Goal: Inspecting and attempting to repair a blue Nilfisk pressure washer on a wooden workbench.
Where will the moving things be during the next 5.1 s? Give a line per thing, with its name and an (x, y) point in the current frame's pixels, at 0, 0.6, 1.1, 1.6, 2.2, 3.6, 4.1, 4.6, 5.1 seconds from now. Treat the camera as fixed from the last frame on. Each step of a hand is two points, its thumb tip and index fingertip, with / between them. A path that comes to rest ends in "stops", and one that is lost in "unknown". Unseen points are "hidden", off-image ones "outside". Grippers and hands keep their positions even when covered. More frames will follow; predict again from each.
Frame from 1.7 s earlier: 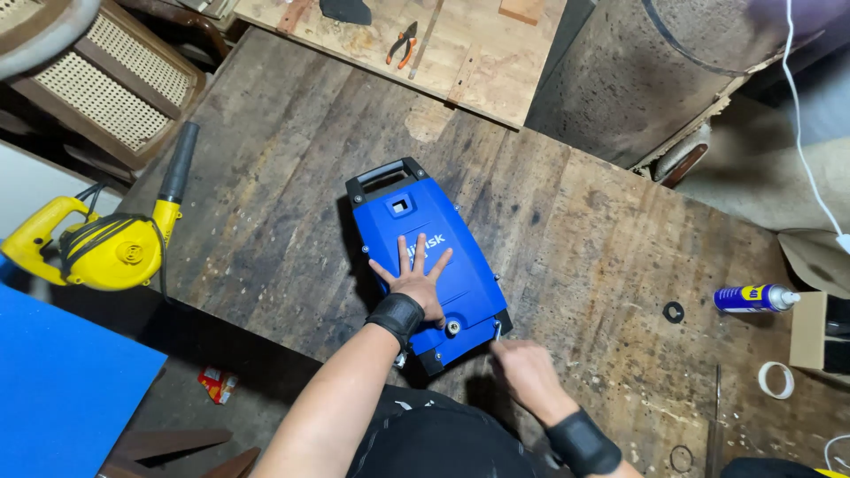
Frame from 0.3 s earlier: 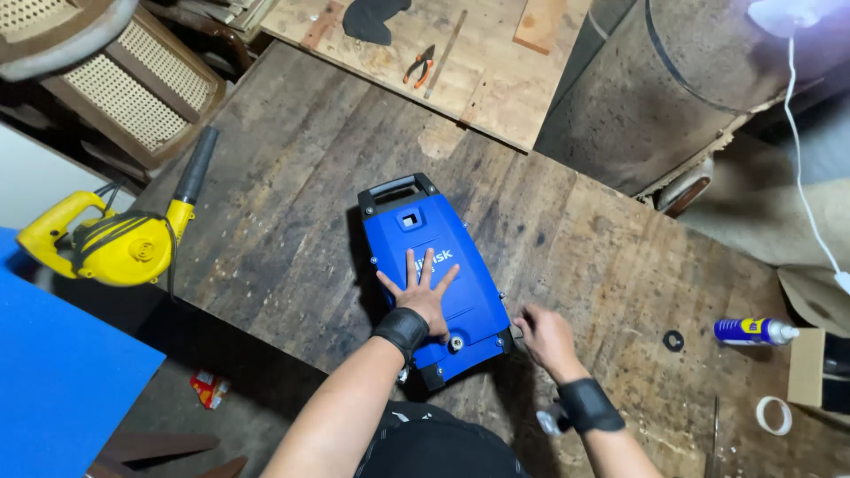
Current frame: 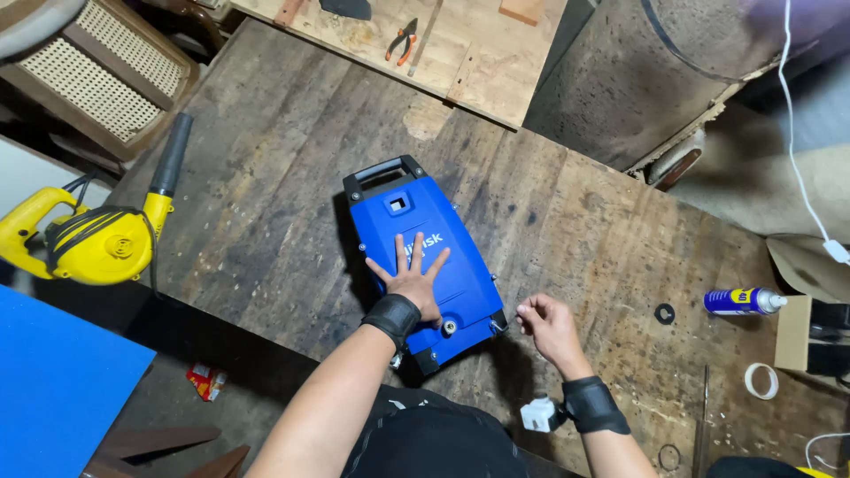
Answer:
silver hex key: (511, 323) (510, 319) (515, 328) (514, 318) (513, 322) (512, 331) (506, 333) (494, 327) (503, 312)
right hand: (521, 306)/(521, 314) (518, 298)/(520, 306) (528, 316)/(528, 321) (528, 308)/(528, 314) (530, 316)/(526, 324) (524, 334)/(534, 336) (517, 349)/(515, 336) (486, 355)/(484, 345) (509, 297)/(514, 303)

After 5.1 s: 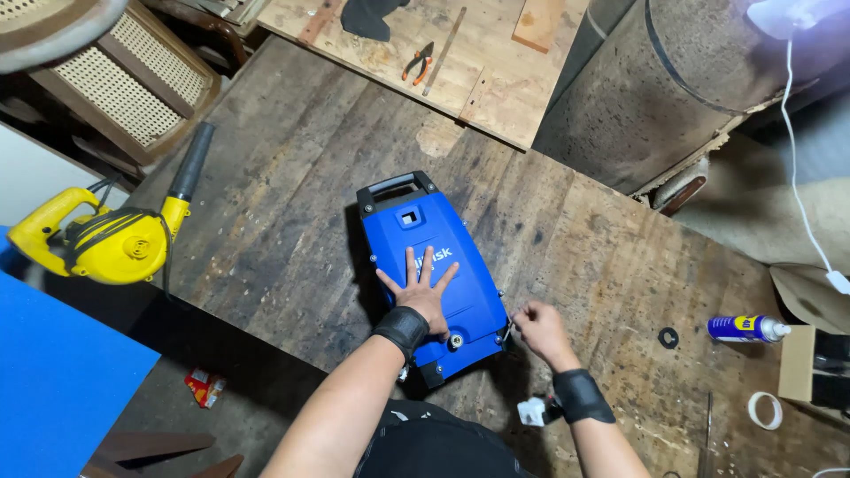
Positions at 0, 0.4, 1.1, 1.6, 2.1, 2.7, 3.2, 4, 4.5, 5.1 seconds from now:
silver hex key: (509, 329) (516, 339) (516, 310) (516, 288) (517, 285) (519, 287) (520, 286) (555, 328) (554, 351) (527, 286)
left hand: (446, 343)/(456, 264) (447, 344)/(456, 264) (445, 340)/(456, 263) (448, 341)/(457, 263) (446, 343)/(458, 264) (445, 343)/(457, 264) (445, 342)/(456, 264) (451, 340)/(461, 259) (459, 343)/(459, 267) (466, 338)/(464, 263)
right hand: (515, 315)/(519, 321) (528, 336)/(540, 345) (478, 368)/(481, 341) (522, 273)/(534, 282) (530, 268)/(532, 286) (535, 271)/(533, 287) (534, 271)/(531, 287) (567, 316)/(560, 322) (568, 335)/(559, 337) (540, 264)/(537, 277)

